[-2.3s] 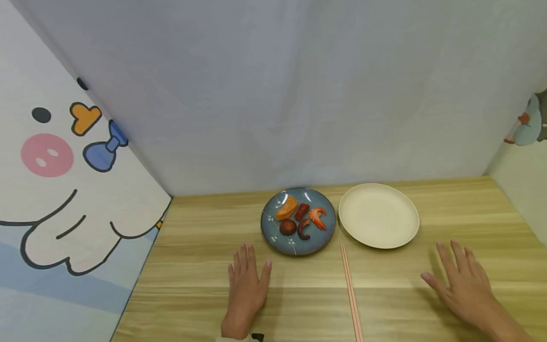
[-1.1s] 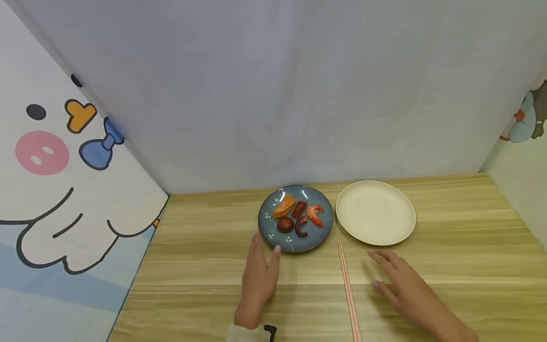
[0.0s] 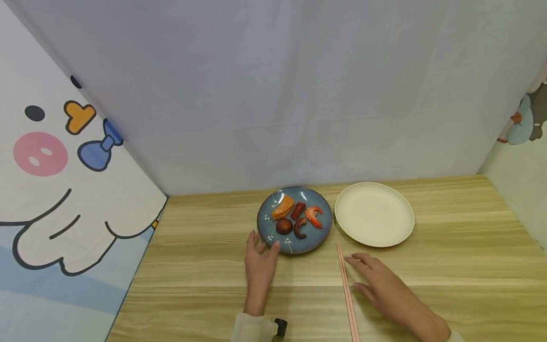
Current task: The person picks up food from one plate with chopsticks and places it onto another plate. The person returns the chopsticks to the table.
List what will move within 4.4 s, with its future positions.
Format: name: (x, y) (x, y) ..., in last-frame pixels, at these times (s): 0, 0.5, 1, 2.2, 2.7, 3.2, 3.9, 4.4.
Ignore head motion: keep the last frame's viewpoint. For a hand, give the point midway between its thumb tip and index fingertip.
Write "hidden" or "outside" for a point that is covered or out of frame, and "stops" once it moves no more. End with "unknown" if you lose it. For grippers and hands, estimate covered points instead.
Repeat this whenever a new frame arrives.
pair of pink chopsticks: (348, 294) (348, 294) (348, 294) (340, 304) (336, 302) (331, 307) (321, 261) (326, 229)
right hand: (341, 264) (339, 264) (334, 262) (333, 268) (335, 266) (338, 269) (336, 258) (335, 254)

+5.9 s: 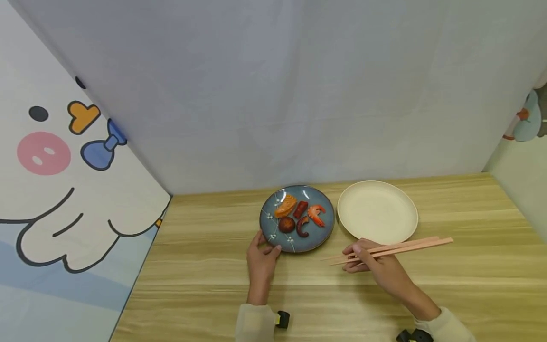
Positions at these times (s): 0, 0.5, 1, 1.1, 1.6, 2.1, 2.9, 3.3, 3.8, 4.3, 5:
pair of pink chopsticks: (393, 250) (387, 256) (384, 255) (384, 254) (380, 253) (375, 249) (375, 244) (373, 242) (372, 241) (371, 239) (367, 236)
right hand: (342, 245) (341, 247) (343, 242) (343, 242) (341, 239) (337, 235) (339, 227) (338, 225) (338, 224) (337, 223) (335, 219)

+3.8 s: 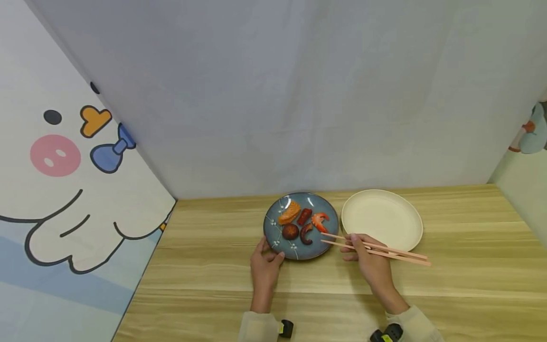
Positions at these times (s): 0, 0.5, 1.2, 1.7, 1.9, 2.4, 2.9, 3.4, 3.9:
pair of pink chopsticks: (376, 249) (375, 248) (371, 244) (369, 242) (367, 241) (363, 240) (357, 237) (351, 231) (350, 228)
right hand: (342, 231) (341, 230) (339, 226) (338, 224) (337, 224) (333, 223) (328, 220) (324, 217) (322, 215)

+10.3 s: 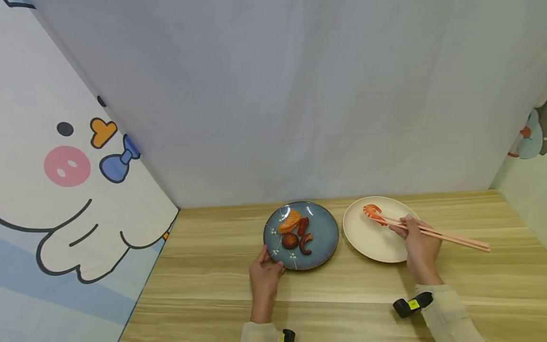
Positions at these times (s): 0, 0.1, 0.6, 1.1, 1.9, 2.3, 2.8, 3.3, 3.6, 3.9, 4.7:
orange shrimp: (372, 212) (373, 211) (378, 210) (383, 210) (387, 213) stops
right hand: (393, 212) (394, 211) (399, 209) (403, 210) (405, 210) (405, 211) (401, 212) stops

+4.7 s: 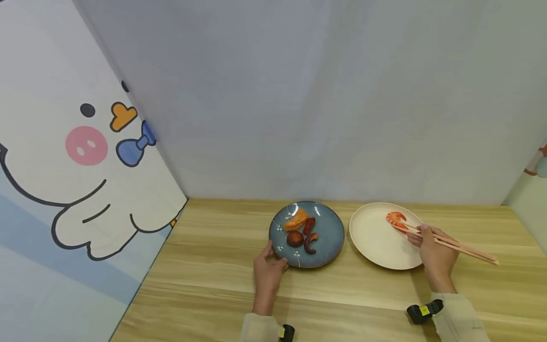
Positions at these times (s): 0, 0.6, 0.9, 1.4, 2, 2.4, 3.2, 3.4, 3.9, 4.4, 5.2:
pair of pink chopsticks: (445, 242) (449, 243) (452, 244) (454, 246) (449, 248) (440, 249) (413, 250) (401, 252) (393, 255) (384, 260) (373, 262)
right hand: (408, 220) (411, 220) (414, 221) (414, 221) (408, 222) (400, 223) (373, 226) (366, 230) (358, 234) (350, 239) (341, 242)

